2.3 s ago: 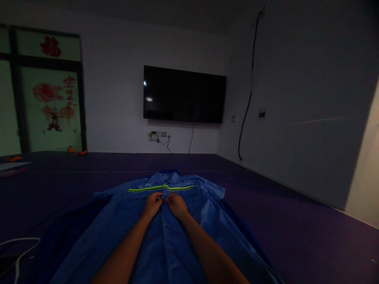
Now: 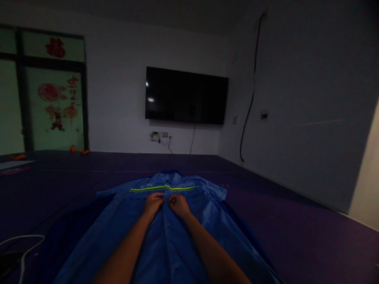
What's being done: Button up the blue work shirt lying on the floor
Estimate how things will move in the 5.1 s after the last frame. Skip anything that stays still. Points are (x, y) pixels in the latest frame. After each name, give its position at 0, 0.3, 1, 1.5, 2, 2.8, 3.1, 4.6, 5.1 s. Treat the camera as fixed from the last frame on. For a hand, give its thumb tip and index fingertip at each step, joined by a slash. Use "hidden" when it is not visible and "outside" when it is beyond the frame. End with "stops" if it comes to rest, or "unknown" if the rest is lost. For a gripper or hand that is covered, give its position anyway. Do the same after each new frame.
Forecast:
left hand: (165, 199)/(165, 195) (166, 199)/(165, 195) (167, 200)/(166, 195) (165, 200)/(166, 195) (165, 201)/(166, 196) (166, 205)/(166, 197) (165, 206)/(167, 197) (162, 201)/(163, 204) (162, 228)/(167, 227)
right hand: (171, 205)/(168, 203) (171, 204)/(168, 204) (171, 205)/(169, 204) (168, 201)/(167, 203) (170, 201)/(167, 203) (171, 201)/(168, 203) (170, 201)/(168, 203) (168, 218)/(167, 216) (163, 233)/(170, 227)

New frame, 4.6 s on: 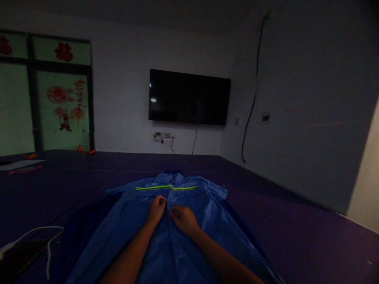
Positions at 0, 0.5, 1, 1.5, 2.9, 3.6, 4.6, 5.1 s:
left hand: (166, 199)/(167, 202) (167, 223)/(171, 222) (173, 225)/(173, 224) (172, 224)/(173, 225) (170, 224)/(171, 228) (169, 225)/(172, 228) stops
right hand: (172, 214)/(171, 213) (168, 228)/(174, 223) (180, 222)/(178, 225) (179, 219)/(180, 225) (178, 218)/(184, 228) (177, 219)/(183, 229) (177, 221)/(173, 226) (177, 224)/(172, 225)

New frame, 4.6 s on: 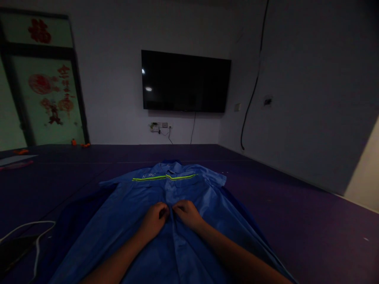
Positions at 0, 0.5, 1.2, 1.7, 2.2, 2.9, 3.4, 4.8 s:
left hand: (167, 214)/(170, 217) (165, 215)/(169, 217) (167, 213)/(168, 214) (164, 213)/(168, 216) (163, 215)/(168, 216) (165, 214)/(169, 217) (166, 211)/(169, 216) (164, 214)/(167, 209)
right hand: (175, 210)/(171, 215) (175, 212)/(170, 214) (179, 205)/(175, 206) (174, 213)/(171, 213) stops

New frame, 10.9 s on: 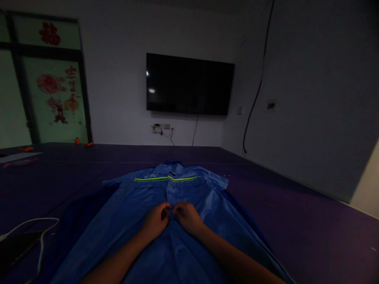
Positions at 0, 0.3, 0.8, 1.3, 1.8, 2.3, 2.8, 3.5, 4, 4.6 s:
left hand: (168, 216)/(174, 209) (168, 216)/(173, 209) (168, 217)/(175, 209) (171, 218)/(174, 211) (170, 219)/(174, 212) (169, 216)/(175, 210) (166, 209)/(173, 206) (167, 213)/(172, 205) (169, 212)/(174, 204) (170, 207)/(173, 203)
right hand: (175, 212)/(172, 215) (173, 215)/(169, 214) (174, 214)/(171, 215) (174, 213)/(171, 215) (173, 213)/(172, 215) (172, 214)/(172, 215) (173, 213)/(171, 211) (175, 214)/(171, 215) (175, 214)/(170, 215) (168, 224)/(176, 233)

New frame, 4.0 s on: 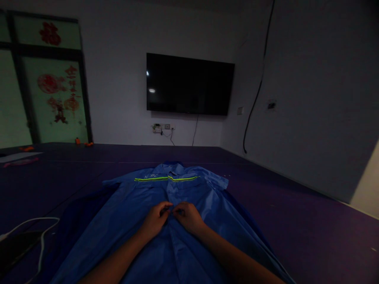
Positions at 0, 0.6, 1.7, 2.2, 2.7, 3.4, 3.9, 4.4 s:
light blue work shirt with neon stripe: (171, 215) (171, 214) (177, 227) (176, 226) (176, 228) (177, 227) (177, 227) (176, 230)
left hand: (169, 211)/(174, 204) (170, 207)/(173, 203) (172, 260)/(172, 255) (174, 257)/(173, 252) (171, 257)/(171, 254) (168, 257)/(171, 254) (168, 249)/(169, 250) (168, 255)/(170, 255)
right hand: (175, 214)/(170, 215) (168, 224)/(176, 233) (189, 244)/(196, 252) (183, 241)/(185, 253) (182, 243)/(182, 255) (180, 236)/(183, 244) (179, 239)/(182, 251) (177, 250)/(184, 256)

